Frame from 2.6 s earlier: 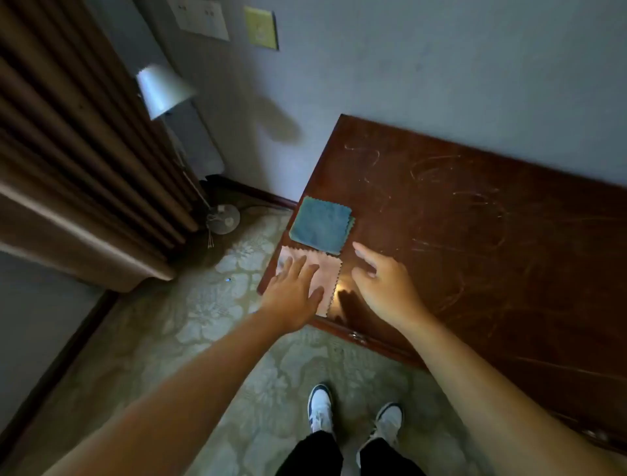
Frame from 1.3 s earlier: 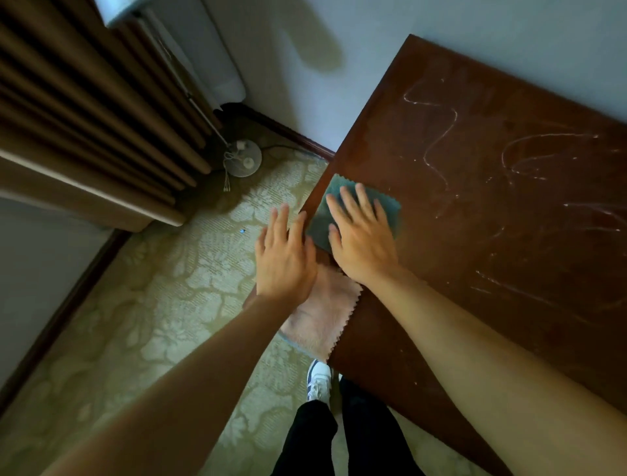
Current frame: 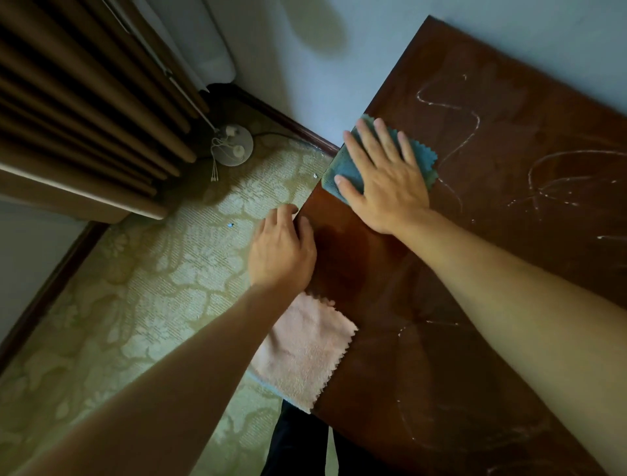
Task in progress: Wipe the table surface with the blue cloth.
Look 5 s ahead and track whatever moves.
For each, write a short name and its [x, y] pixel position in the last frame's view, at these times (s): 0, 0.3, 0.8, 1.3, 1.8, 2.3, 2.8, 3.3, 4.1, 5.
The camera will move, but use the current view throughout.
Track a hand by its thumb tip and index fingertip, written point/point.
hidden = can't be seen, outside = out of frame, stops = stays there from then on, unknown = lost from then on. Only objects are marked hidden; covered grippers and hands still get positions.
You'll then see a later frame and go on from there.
blue cloth with zigzag edges: [378, 167] [391, 196] [396, 160] [406, 119] [403, 131] [417, 117] [436, 65] [449, 66] [474, 93] [450, 195]
left hand: [303, 216]/[297, 213] [333, 175]/[329, 177] [345, 175]/[331, 171] [352, 174]/[330, 167] [347, 179]/[330, 160] [378, 140]/[351, 126] [381, 144]/[352, 125] [379, 144]/[353, 126] [384, 146]/[353, 122] [394, 154]/[364, 116]
right hand: [340, 175]/[352, 131] [348, 210]/[359, 166] [357, 167]/[374, 126] [370, 121]/[382, 80] [366, 135]/[376, 95] [378, 124]/[389, 84] [402, 67]/[415, 28] [413, 63]/[426, 24] [439, 87]/[457, 51] [407, 197]/[430, 156]

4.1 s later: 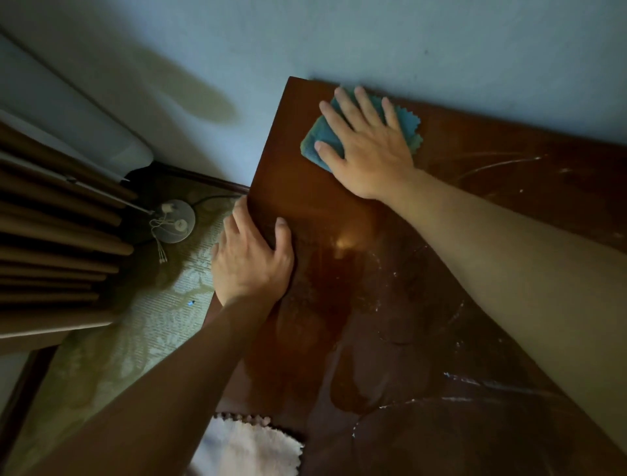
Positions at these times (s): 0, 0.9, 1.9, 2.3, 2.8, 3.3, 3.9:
blue cloth with zigzag edges: [360, 135] [363, 251] [376, 251] [361, 349] [370, 368] [380, 346] [395, 385]
left hand: [280, 218]/[243, 200] [291, 225]/[251, 192] [299, 297]/[299, 262] [312, 310]/[304, 266] [311, 311]/[306, 266] [308, 312]/[306, 274] [304, 390]/[299, 345]
right hand: [319, 142]/[327, 101] [318, 268]/[331, 214] [333, 261]/[346, 209] [315, 363]/[331, 303] [324, 372]/[344, 314] [332, 352]/[351, 295] [343, 393]/[361, 330]

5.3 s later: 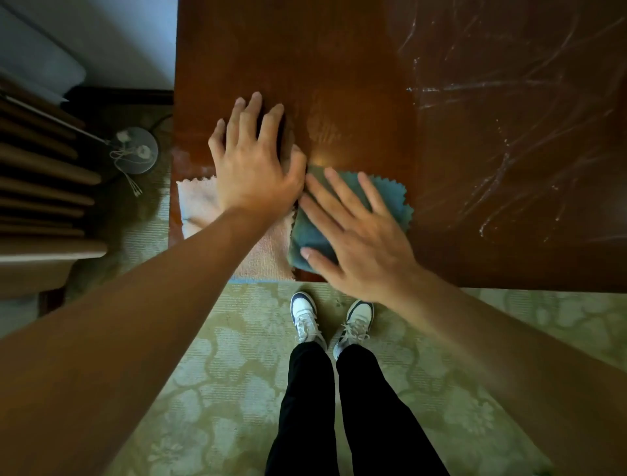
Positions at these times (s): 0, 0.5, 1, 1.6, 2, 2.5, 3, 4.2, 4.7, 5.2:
blue cloth with zigzag edges: [350, 221] [400, 236] [368, 245] [451, 197] [441, 226] [428, 193] [449, 112] [432, 64] [425, 64] [416, 66]
left hand: [293, 144]/[273, 106] [307, 151]/[307, 121] [352, 137]/[350, 108] [382, 124]/[369, 86] [383, 122]/[369, 86] [383, 114]/[370, 85] [381, 113]/[370, 86] [390, 116]/[362, 71] [380, 108]/[363, 69] [367, 12]/outside
right hand: [305, 245]/[309, 188] [354, 249]/[361, 196] [323, 258]/[331, 205] [406, 206]/[415, 156] [395, 239]/[402, 188] [383, 204]/[392, 153] [403, 126]/[415, 70] [391, 82]/[391, 29] [377, 86]/[380, 33] [374, 85]/[380, 32]

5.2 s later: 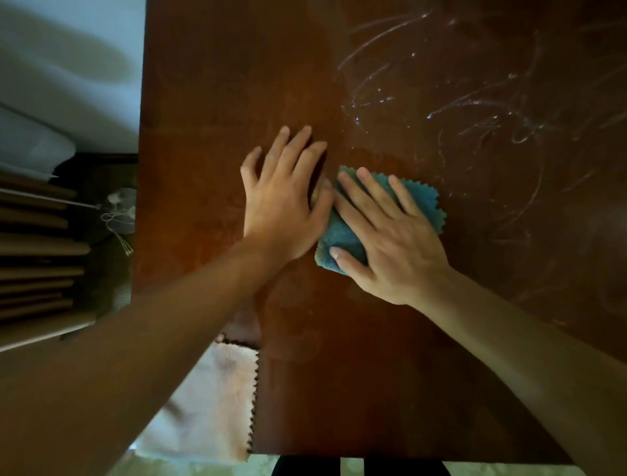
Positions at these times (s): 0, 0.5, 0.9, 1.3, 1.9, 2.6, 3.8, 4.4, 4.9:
blue cloth with zigzag edges: [378, 224] [386, 180] [384, 127] [378, 162] [383, 147] [376, 106] [310, 41] [368, 31] [443, 35]
left hand: [325, 177]/[318, 144] [322, 157]/[313, 123] [317, 154]/[312, 123] [316, 157]/[313, 124] [315, 159]/[312, 125] [318, 156]/[311, 126] [319, 157]/[309, 123] [319, 157]/[310, 123] [324, 150]/[311, 124]
right hand: [335, 242]/[341, 186] [341, 197]/[347, 142] [338, 149]/[341, 94] [338, 187]/[335, 131] [344, 173]/[335, 118] [334, 128]/[328, 75] [269, 58]/[268, 7] [324, 40]/outside [401, 40]/outside

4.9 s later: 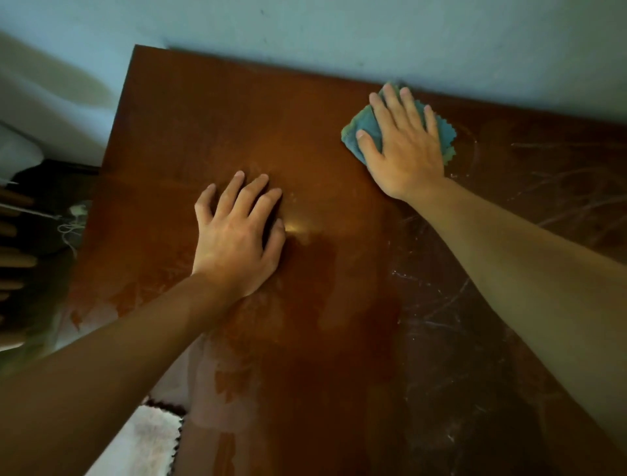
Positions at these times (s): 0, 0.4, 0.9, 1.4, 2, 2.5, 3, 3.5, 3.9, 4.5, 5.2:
blue cloth with zigzag edges: [399, 131] [405, 141] [430, 166] [431, 185] [422, 170] [403, 214] [398, 280] [408, 261] [421, 293] [419, 335] [408, 384]
left hand: [278, 219]/[273, 190] [339, 213]/[327, 178] [339, 214]/[326, 181] [338, 215]/[325, 178] [339, 214]/[327, 177] [339, 217]/[327, 178] [342, 217]/[327, 178] [344, 233]/[340, 195] [356, 295]/[355, 262] [364, 307]/[357, 264] [370, 320]/[369, 275]
right hand: [362, 130]/[378, 91] [371, 142]/[382, 102] [393, 168]/[409, 130] [393, 187]/[408, 147] [384, 172]/[401, 133] [358, 231]/[367, 179] [353, 301]/[364, 241] [365, 270]/[381, 219] [376, 304]/[385, 250] [372, 342]/[383, 288] [364, 387]/[375, 332]

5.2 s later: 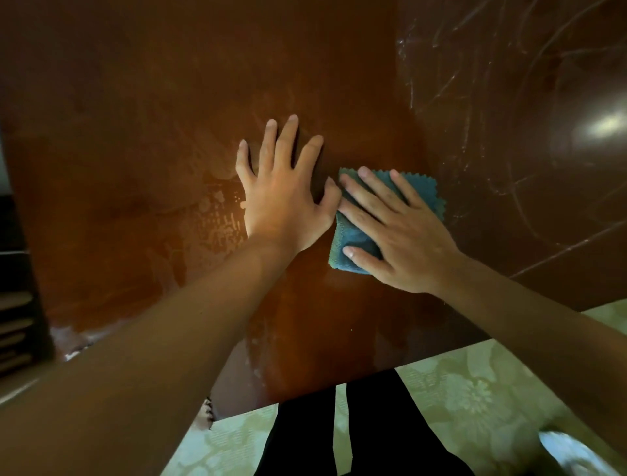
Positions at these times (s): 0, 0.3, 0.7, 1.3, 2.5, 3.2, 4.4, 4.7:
blue cloth with zigzag edges: [386, 222] [374, 295] [421, 282] [439, 282] [447, 226] [455, 173] [438, 106] [442, 93]
left hand: [329, 176]/[315, 137] [343, 196]/[347, 162] [345, 198]/[349, 166] [344, 199]/[347, 167] [344, 197]/[347, 164] [339, 190]/[339, 153] [341, 158]/[337, 132] [353, 82]/[348, 53]
right hand: [348, 240]/[342, 191] [332, 311]/[338, 256] [380, 291]/[392, 240] [397, 286]/[420, 238] [402, 237]/[415, 185] [413, 190]/[415, 142] [399, 129]/[391, 81] [404, 114]/[399, 68]

